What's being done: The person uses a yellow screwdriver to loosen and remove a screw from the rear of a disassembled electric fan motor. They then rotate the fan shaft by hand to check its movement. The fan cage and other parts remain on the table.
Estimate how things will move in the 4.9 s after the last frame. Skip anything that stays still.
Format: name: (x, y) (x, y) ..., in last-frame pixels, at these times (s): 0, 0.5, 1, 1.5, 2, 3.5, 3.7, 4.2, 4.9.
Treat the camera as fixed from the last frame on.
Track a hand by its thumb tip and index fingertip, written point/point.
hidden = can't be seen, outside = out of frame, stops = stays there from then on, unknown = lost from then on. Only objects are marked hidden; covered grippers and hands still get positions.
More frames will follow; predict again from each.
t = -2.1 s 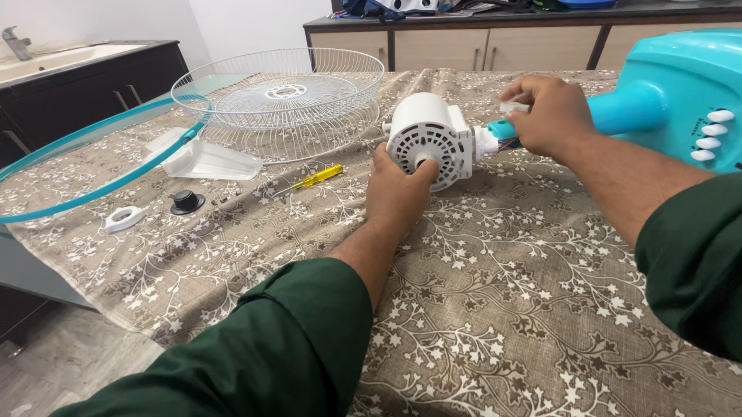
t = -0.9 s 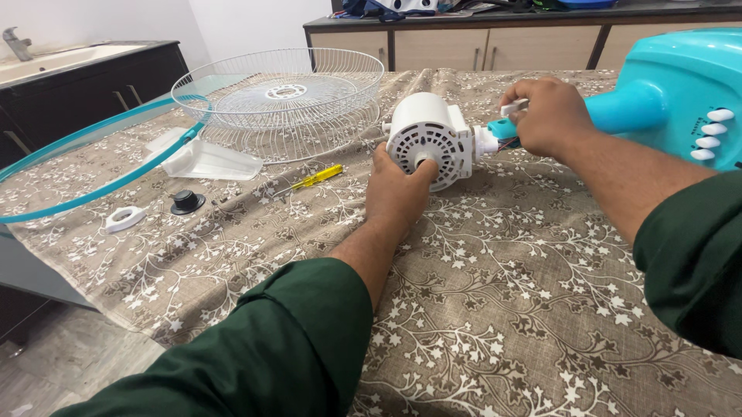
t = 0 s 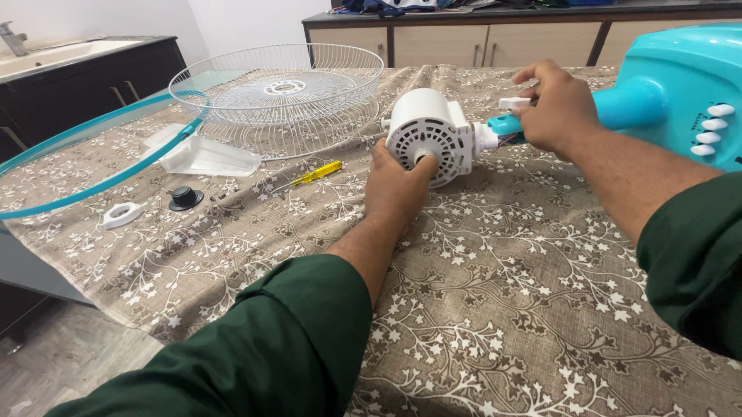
white-headed wing screw: (515, 104) (517, 101) (513, 101) (513, 100) (513, 102) (522, 88) (510, 111) (462, 170) (296, 147)
left hand: (430, 163)/(382, 141) (430, 162)/(381, 139) (429, 162)/(380, 139) (430, 162)/(380, 138) (429, 162)/(381, 138) (428, 162)/(381, 140) (427, 161)/(379, 139) (461, 174)/(453, 158) (291, 146)/(295, 138)
right hand: (513, 110)/(516, 89) (526, 111)/(508, 107) (509, 108)/(510, 92) (501, 112)/(498, 96) (507, 109)/(500, 102) (524, 95)/(535, 90) (508, 119)/(520, 114) (468, 174)/(472, 172) (458, 187)/(457, 185)

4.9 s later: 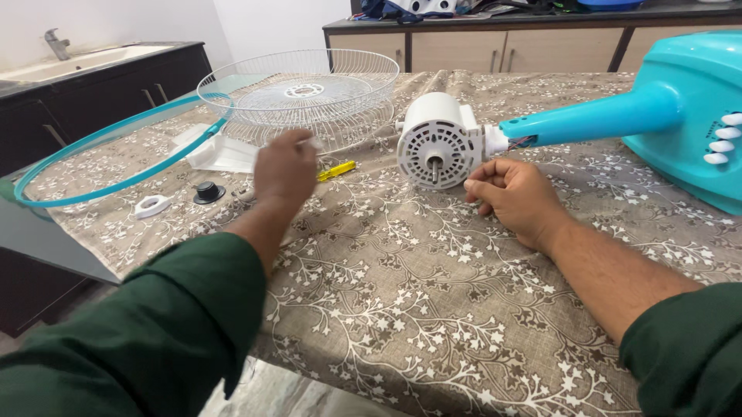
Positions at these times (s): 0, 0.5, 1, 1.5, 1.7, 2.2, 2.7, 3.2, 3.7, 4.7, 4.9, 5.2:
white-headed wing screw: (314, 144) (284, 179) hidden hidden hidden hidden hidden (272, 176) stops
yellow screwdriver: (332, 173) (332, 173) (328, 175) (307, 188) (281, 203) (283, 204) stops
left hand: (310, 143)/(313, 136) (298, 182)/(290, 174) (289, 171)/(285, 174) (299, 146)/(309, 159) (291, 155)/(285, 169) (309, 183)/(307, 157) (314, 182)/(305, 175) (399, 165)/(384, 138) (437, 157)/(408, 122) (435, 163)/(409, 143) stops
right hand: (471, 186)/(470, 184) (470, 189)/(471, 188) (472, 184)/(471, 183) (471, 185)/(470, 184) (470, 184)/(470, 183) (471, 183)/(470, 181) (470, 184)/(469, 182) (477, 182)/(489, 161) (471, 150)/(490, 113) (455, 166)/(468, 130) stops

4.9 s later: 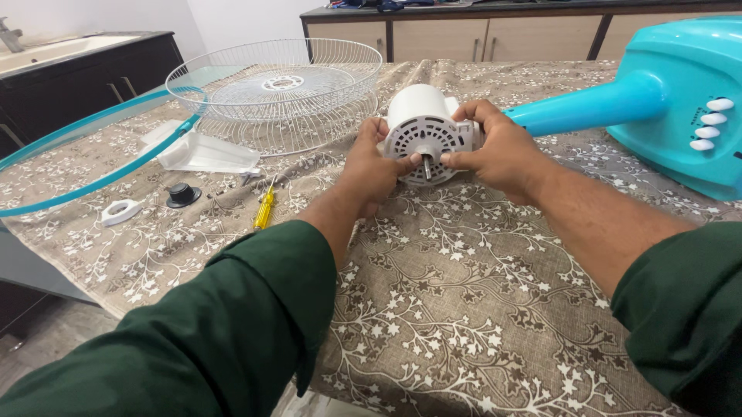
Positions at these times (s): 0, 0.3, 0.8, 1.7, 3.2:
left hand: (421, 156)/(394, 137) (418, 161)/(392, 138) (419, 145)/(391, 140) (421, 158)/(395, 154) (291, 183)/(278, 175)
right hand: (443, 159)/(453, 121) (446, 156)/(453, 121) (465, 154)/(490, 117) (453, 152)/(464, 143) (456, 176)/(468, 165)

